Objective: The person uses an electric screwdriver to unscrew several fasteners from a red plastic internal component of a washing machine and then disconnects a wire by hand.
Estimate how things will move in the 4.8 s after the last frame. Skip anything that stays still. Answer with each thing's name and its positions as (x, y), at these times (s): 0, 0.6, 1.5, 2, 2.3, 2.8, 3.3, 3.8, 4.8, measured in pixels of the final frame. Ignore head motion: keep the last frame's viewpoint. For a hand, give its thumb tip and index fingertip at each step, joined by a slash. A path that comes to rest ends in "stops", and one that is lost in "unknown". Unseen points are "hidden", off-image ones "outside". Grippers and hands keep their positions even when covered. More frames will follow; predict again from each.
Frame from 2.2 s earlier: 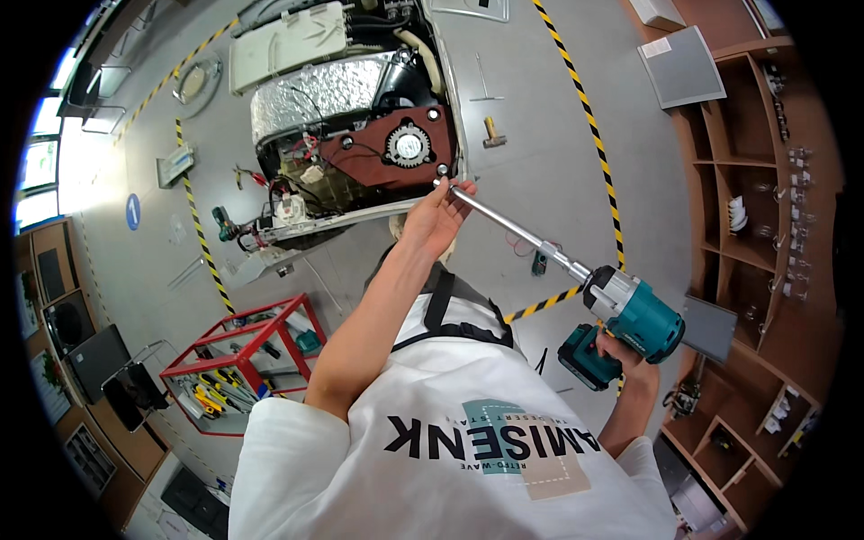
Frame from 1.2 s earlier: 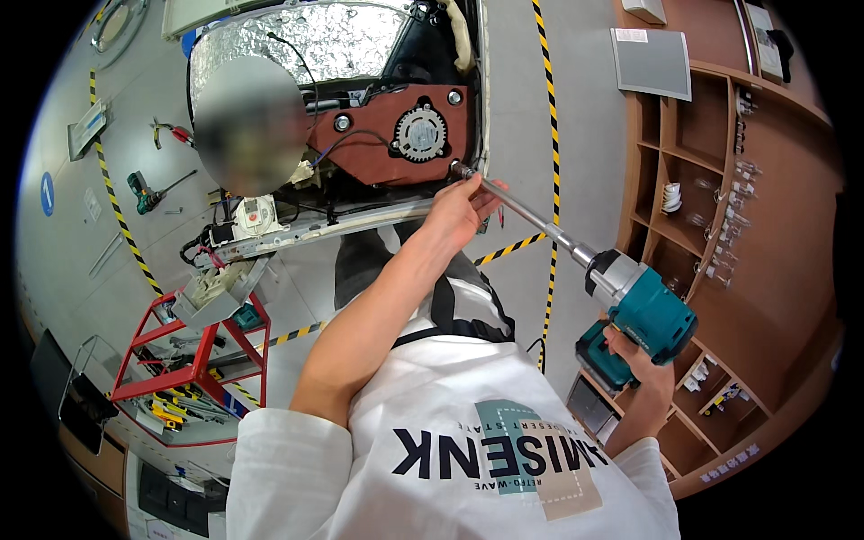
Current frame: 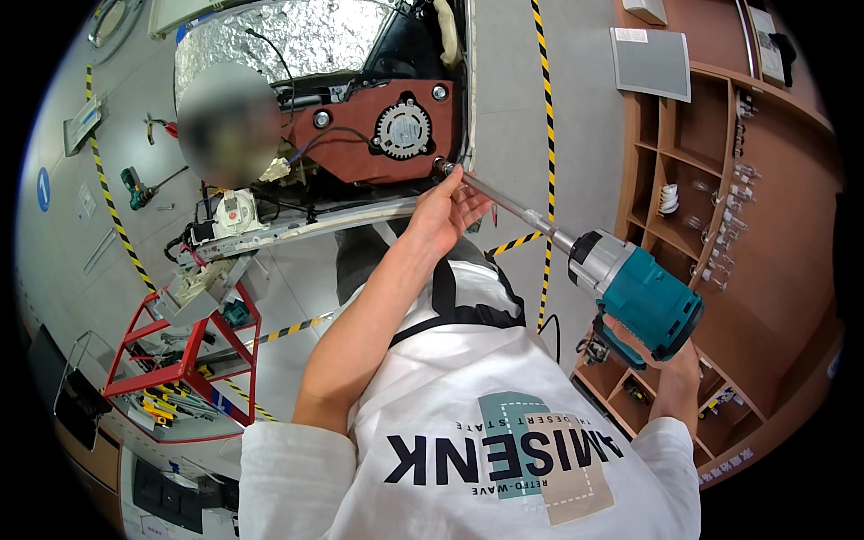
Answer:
teal cordless impact driver with socket extension: (632, 293) (619, 300) (618, 292) (635, 281) (672, 282) (667, 215) (665, 196) (653, 203) (659, 140)
left hand: (459, 170)/(475, 178) (414, 200)/(401, 161) unknown
right hand: (618, 338)/(624, 291) (613, 342)/(615, 320) (616, 323)/(612, 278) (642, 326)/(639, 274) (666, 309)/(674, 265) (647, 256)/(656, 220) (649, 236)/(654, 206) (665, 217)/(652, 170) (662, 192)/(663, 149)

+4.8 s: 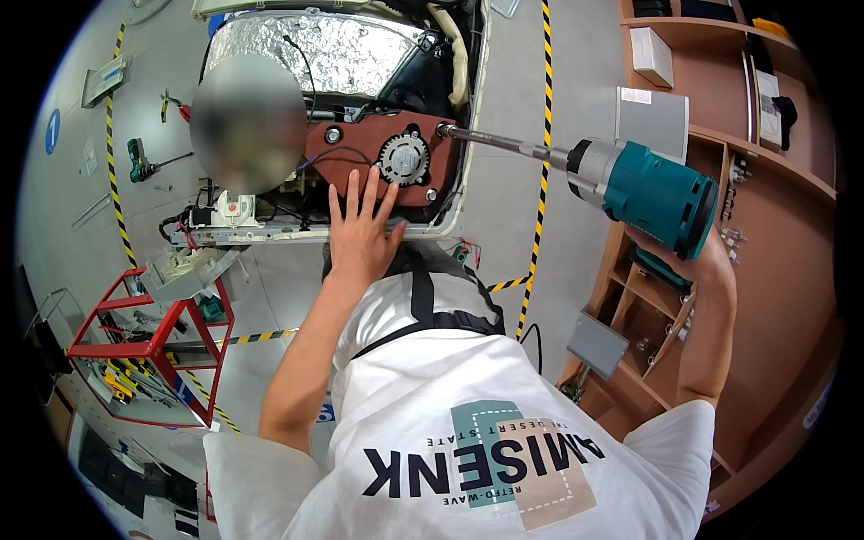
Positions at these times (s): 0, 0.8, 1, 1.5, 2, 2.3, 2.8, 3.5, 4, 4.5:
teal cordless impact driver with socket extension: (639, 193) (636, 195) (636, 198) (634, 192) (640, 185) (639, 188) (638, 194) (663, 222) (593, 187) (571, 210)
right hand: (636, 240)/(641, 202) (632, 240)/(639, 204) (640, 243)/(644, 203) (649, 238)/(646, 199) (640, 232)/(641, 195) (634, 232)/(638, 196) (632, 232)/(639, 199) (644, 272)/(655, 225) (580, 243)/(581, 193) (587, 250)/(574, 183)

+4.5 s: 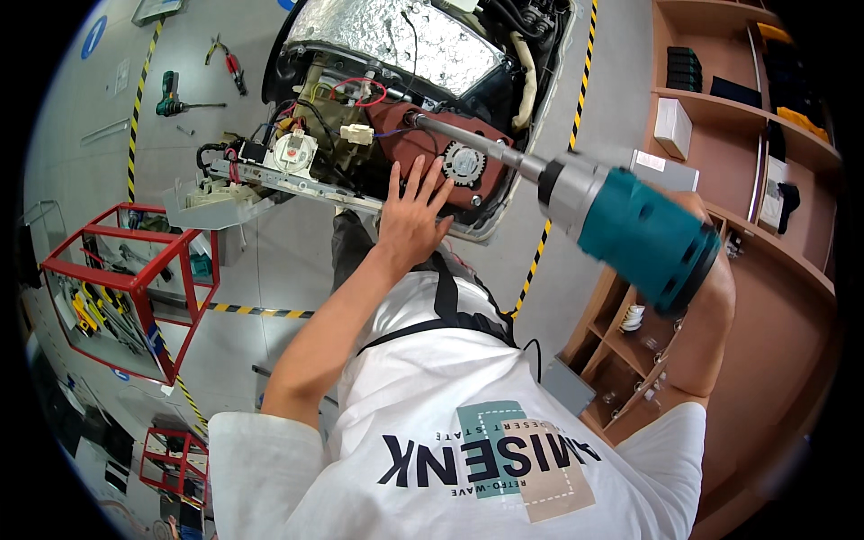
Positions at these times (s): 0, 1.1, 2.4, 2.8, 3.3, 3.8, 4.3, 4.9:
teal cordless impact driver with socket extension: (624, 225) (636, 190) (627, 189) (630, 177) (629, 170) (618, 188) (604, 196) (606, 195)
right hand: (630, 259)/(631, 205) (639, 259)/(648, 197) (640, 252)/(651, 187) (642, 243)/(651, 184) (636, 233)/(642, 174) (637, 243)/(641, 191) (636, 248)/(640, 210) (634, 249)/(638, 205)

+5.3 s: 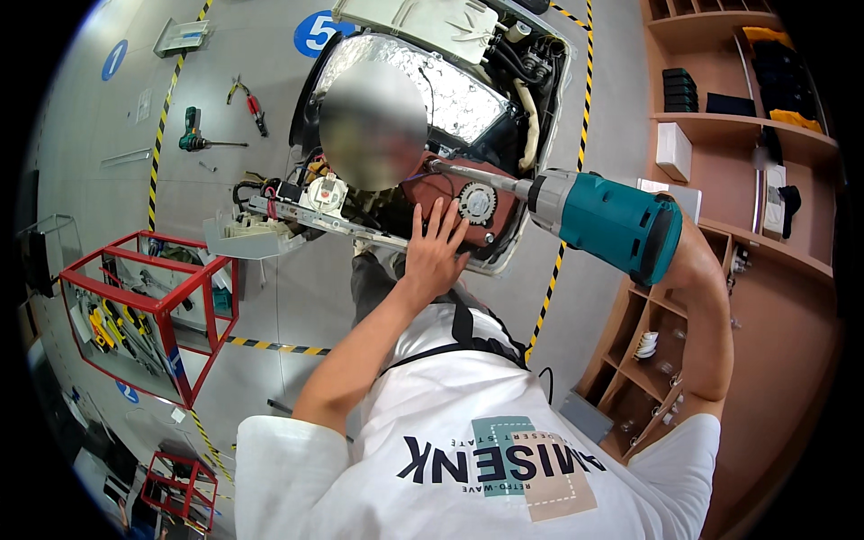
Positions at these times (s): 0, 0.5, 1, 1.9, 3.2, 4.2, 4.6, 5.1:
teal cordless impact driver with socket extension: (602, 220) (604, 217) (604, 230) (652, 344) (595, 371) (581, 377) stops
left hand: (467, 257)/(469, 222) (468, 255)/(468, 222) (468, 256)/(469, 222) (354, 156)/(350, 153) (366, 139)/(362, 128) (357, 126)/(362, 123) (352, 129)/(344, 118) (353, 136)/(343, 125)
right hand: (625, 261)/(629, 228) (624, 260)/(625, 220) (633, 263)/(635, 236) (625, 366)/(643, 340) (564, 393)/(574, 378) (553, 396)/(564, 385) stops

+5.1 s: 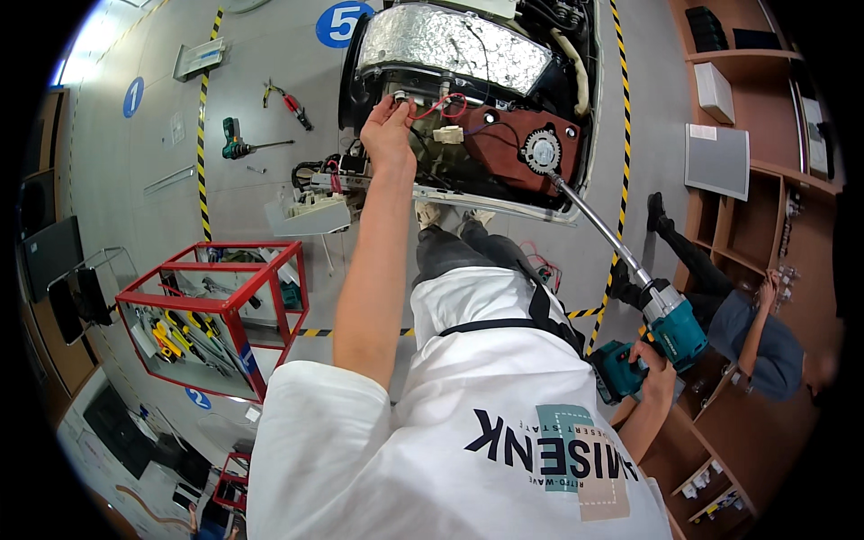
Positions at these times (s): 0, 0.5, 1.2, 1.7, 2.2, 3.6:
red wire with small connector: (433, 107) (438, 136) (436, 134) (427, 113) (431, 109) (443, 105)
left hand: (405, 103)/(391, 95) (412, 137)/(398, 129) (413, 135)/(397, 122) (395, 114)/(383, 106) (400, 106)/(395, 94) (415, 87)/(409, 83)

